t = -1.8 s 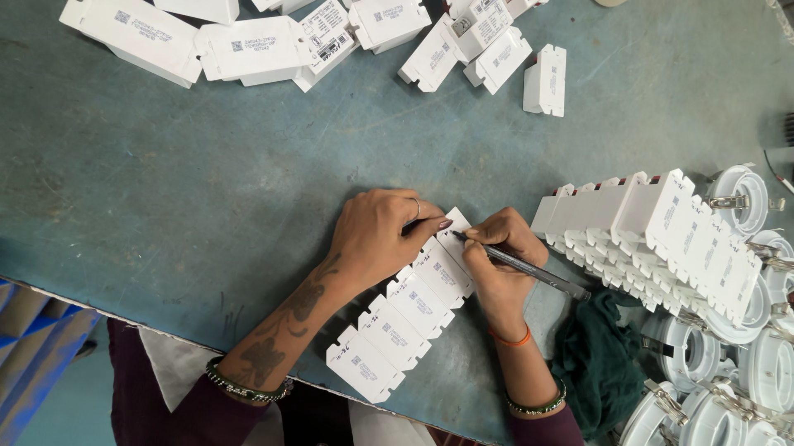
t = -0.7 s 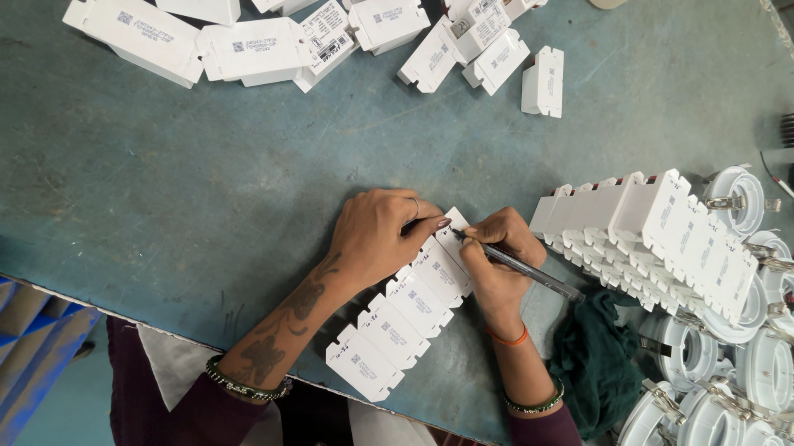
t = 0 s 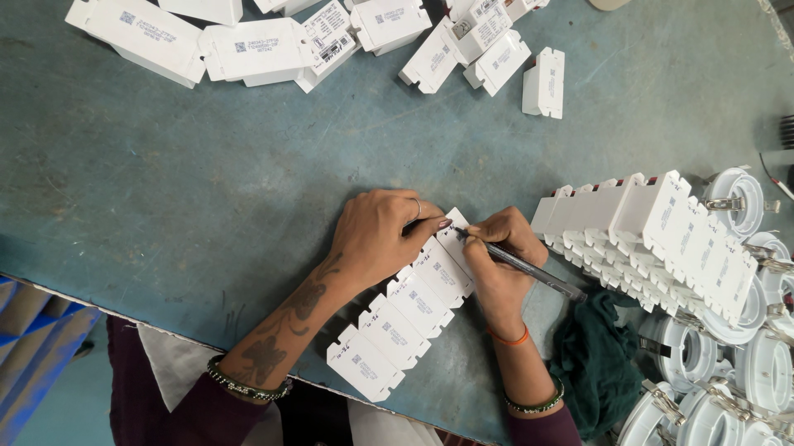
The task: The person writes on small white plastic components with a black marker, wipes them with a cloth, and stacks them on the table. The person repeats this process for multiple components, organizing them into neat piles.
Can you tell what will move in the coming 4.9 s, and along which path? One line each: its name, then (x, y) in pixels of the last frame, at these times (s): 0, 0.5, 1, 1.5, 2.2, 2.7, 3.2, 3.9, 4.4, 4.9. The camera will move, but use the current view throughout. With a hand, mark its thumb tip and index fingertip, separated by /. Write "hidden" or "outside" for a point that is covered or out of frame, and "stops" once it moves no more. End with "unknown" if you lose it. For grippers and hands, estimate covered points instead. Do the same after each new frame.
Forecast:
black marker: (521, 264) (554, 247) (586, 244) (540, 357) (506, 379) (545, 431) (577, 313) (544, 318) stops
black marker cap: hidden hidden (397, 170) (383, 287) hidden hidden hidden hidden hidden hidden
row of white plastic components: (404, 311) (448, 289) (464, 285) (464, 285) (464, 285) (464, 285) (464, 285) (464, 289) (431, 259) (440, 266)
left hand: (442, 219)/(440, 217) (470, 205)/(466, 202) (404, 171)/(413, 129) (394, 295)/(405, 272) (415, 369)/(399, 307) (470, 371)/(425, 349) (405, 354)/(390, 299) (406, 366)/(376, 299) (364, 281)/(339, 223) (387, 277)/(366, 201)
right hand: (476, 237)/(479, 240) (503, 221)/(512, 232) (547, 213)/(546, 199) (483, 328)/(473, 314) (468, 426)/(445, 392) (527, 432)/(478, 443) (554, 300)/(553, 309) (503, 211)/(497, 194) (482, 212)/(487, 199) (485, 209)/(487, 209)

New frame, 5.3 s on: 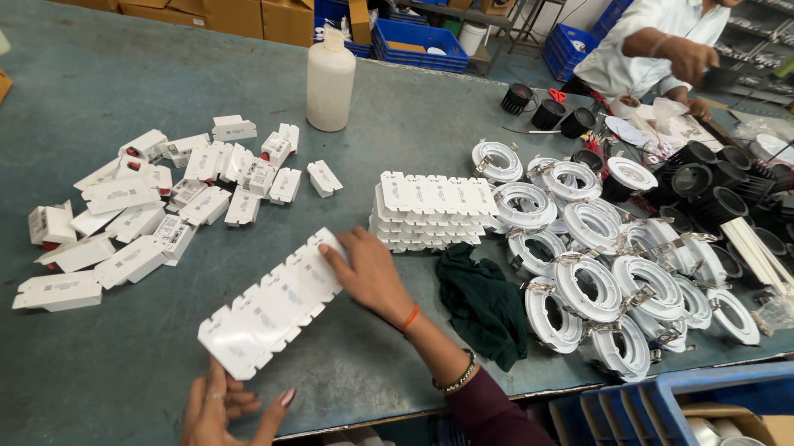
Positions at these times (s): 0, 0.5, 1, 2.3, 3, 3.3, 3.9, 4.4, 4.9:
row of white plastic components: (275, 304) (397, 184) (448, 176) (421, 186) stops
small white plastic component: (130, 261) (130, 261) (130, 261) (123, 260) (235, 325) (251, 319) (237, 331) (246, 339) (245, 345)
small white plastic component: (174, 238) (174, 238) (174, 238) (174, 238) (174, 238) (174, 238) (168, 235) (217, 262) (244, 265)
left hand: (282, 396)/(215, 341) (368, 278)/(323, 217) (407, 232)/(391, 192) (155, 330)/(156, 319) (162, 331)/(156, 318) (164, 330)/(157, 318) (247, 356)/(214, 302) (245, 358)/(223, 325) (244, 365)/(221, 336)
right hand: (324, 251)/(335, 247) (441, 163)/(446, 164) (491, 183)/(492, 191) (134, 269)/(103, 239) (259, 318)/(218, 319) (249, 309)/(237, 285) (202, 228)/(143, 224) (221, 241)/(213, 259) (228, 247)/(230, 258)

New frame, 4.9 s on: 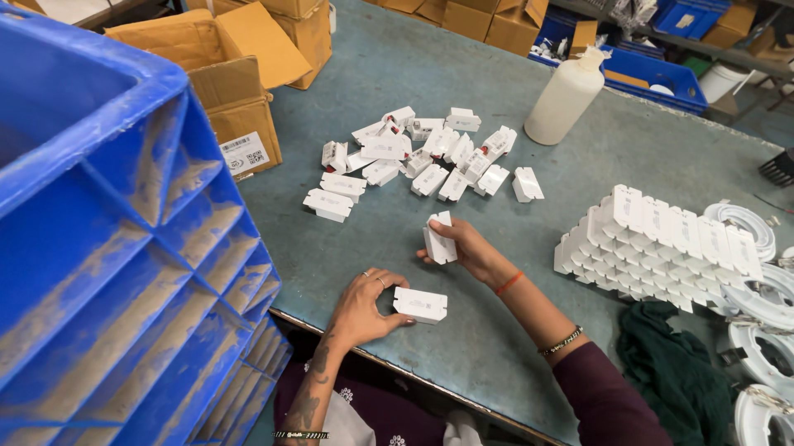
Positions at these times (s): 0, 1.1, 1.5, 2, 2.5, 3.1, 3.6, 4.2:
small white plastic component: (439, 239) (434, 267) (423, 272) (428, 284) stops
small white plastic component: (476, 166) (476, 166) (476, 166) (476, 166) (473, 169) (431, 255) stops
left hand: (410, 321)/(402, 289) (410, 320)/(404, 287) (411, 317)/(399, 255) (415, 325)/(407, 261) stops
right hand: (431, 219)/(425, 229) (429, 263)/(427, 248) (416, 268)/(406, 248) (466, 199)/(450, 176) (469, 180)/(464, 153) (449, 269)/(434, 248) (471, 198)/(444, 178) (469, 194)/(439, 166)

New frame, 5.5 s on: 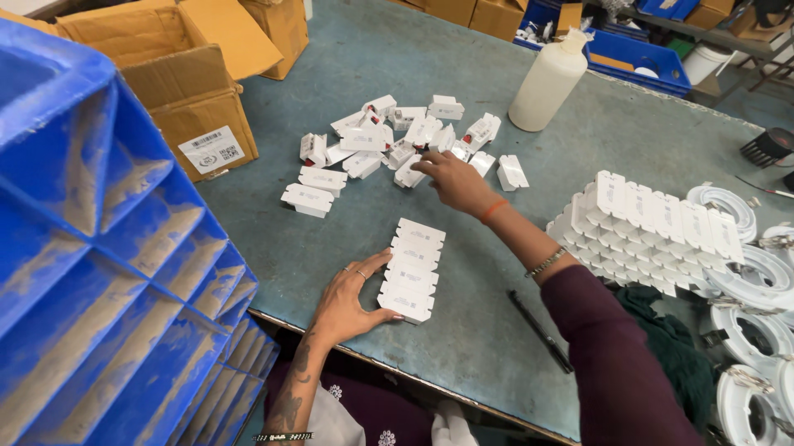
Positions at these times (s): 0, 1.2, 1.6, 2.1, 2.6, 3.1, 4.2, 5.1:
dark green cloth: (670, 351) (670, 351) (670, 351) (670, 351) (670, 351) (670, 351) (670, 351) (467, 281)
small white plastic component: (406, 302) (407, 307) (421, 337) (420, 342) (420, 344) (417, 346) (410, 353) (419, 349)
small white plastic component: (411, 279) (413, 283) (431, 312) (432, 317) (431, 319) (429, 321) (424, 327) (430, 328)
small white plastic component: (416, 256) (418, 259) (440, 288) (443, 294) (442, 295) (439, 297) stops
small white plastic component: (419, 235) (422, 238) (448, 265) (452, 273) (449, 275) stops
small white plastic component: (412, 171) (426, 219) (456, 246) (464, 255) (461, 256) stops
left hand: (399, 319)/(390, 253) (400, 322)/(391, 254) (409, 352)/(409, 273) (403, 218)/(420, 194) (440, 212)/(451, 190) (410, 225)/(409, 190) (349, 310)/(347, 280) (448, 375)/(390, 314)
right hand: (426, 183)/(404, 164) (432, 230)/(414, 204) (464, 259)/(449, 231) (506, 239)/(502, 221) (501, 227)/(477, 215) (477, 237)/(456, 238) (583, 297)/(600, 282) (469, 265)/(475, 243)

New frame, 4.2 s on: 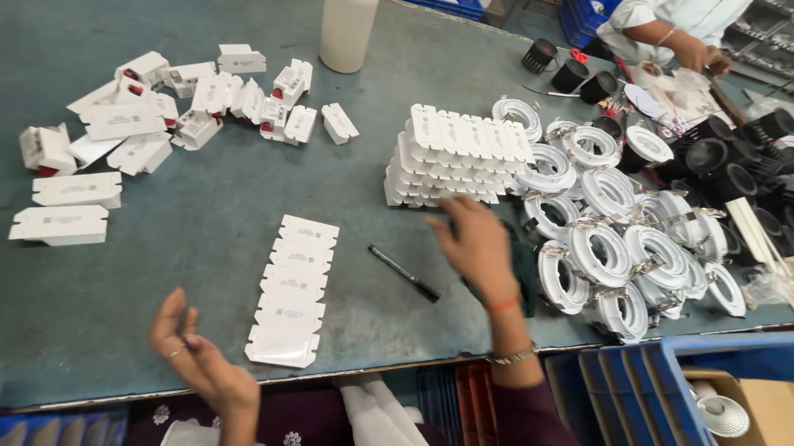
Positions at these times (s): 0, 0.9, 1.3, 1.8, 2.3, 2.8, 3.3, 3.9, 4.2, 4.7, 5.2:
dark green cloth: (519, 273) (313, 253) (303, 251) (305, 241) (337, 212) (329, 251) (320, 292) (323, 271) (313, 301) (317, 263) (307, 321)
small white plastic component: (282, 347) (291, 339) (302, 342) (303, 340) (302, 335) (305, 344) (300, 343) (301, 333) stops
small white plastic component: (289, 315) (296, 312) (305, 313) (301, 312) (307, 304) (308, 312) (307, 309) (305, 304) (306, 305) (307, 307) hidden
left hand: (184, 337)/(174, 300) (330, 349)/(243, 319) (323, 350)/(258, 323) (326, 349)/(262, 321) (325, 347)/(259, 319) (327, 350)/(261, 324) (322, 349)/(261, 321) stops
right hand: (432, 226)/(442, 208) (319, 232)/(317, 208) (313, 248)/(287, 211) (310, 285)/(285, 244) (359, 178)/(345, 158) (320, 253)/(304, 238) (322, 327)/(291, 313) (326, 238)/(321, 220) (313, 312)/(287, 297) (319, 235)/(300, 221) (342, 302)/(304, 290)

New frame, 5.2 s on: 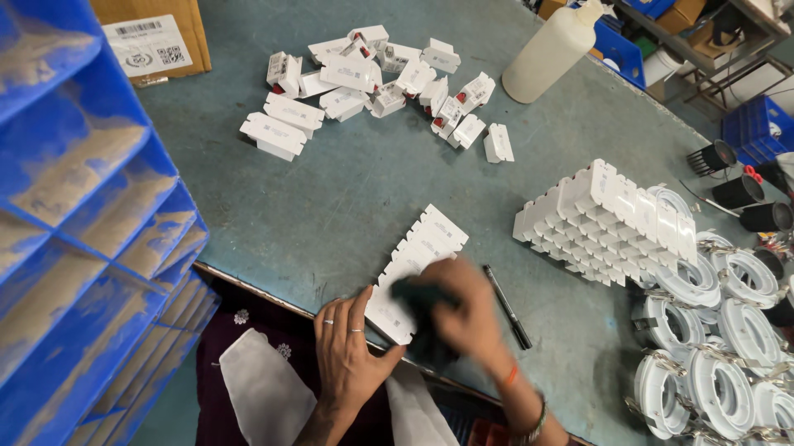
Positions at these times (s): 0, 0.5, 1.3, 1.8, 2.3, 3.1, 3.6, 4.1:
dark green cloth: (428, 316) (433, 300) (433, 319) (446, 265) (420, 343) (430, 282) (443, 297) (450, 318)
right hand: (443, 311)/(419, 284) (424, 296)/(408, 272) (439, 305)/(427, 280) (456, 243)/(449, 223) (408, 332)/(387, 312) (425, 277)/(409, 253) (448, 270)/(429, 247) (442, 289)/(425, 267)

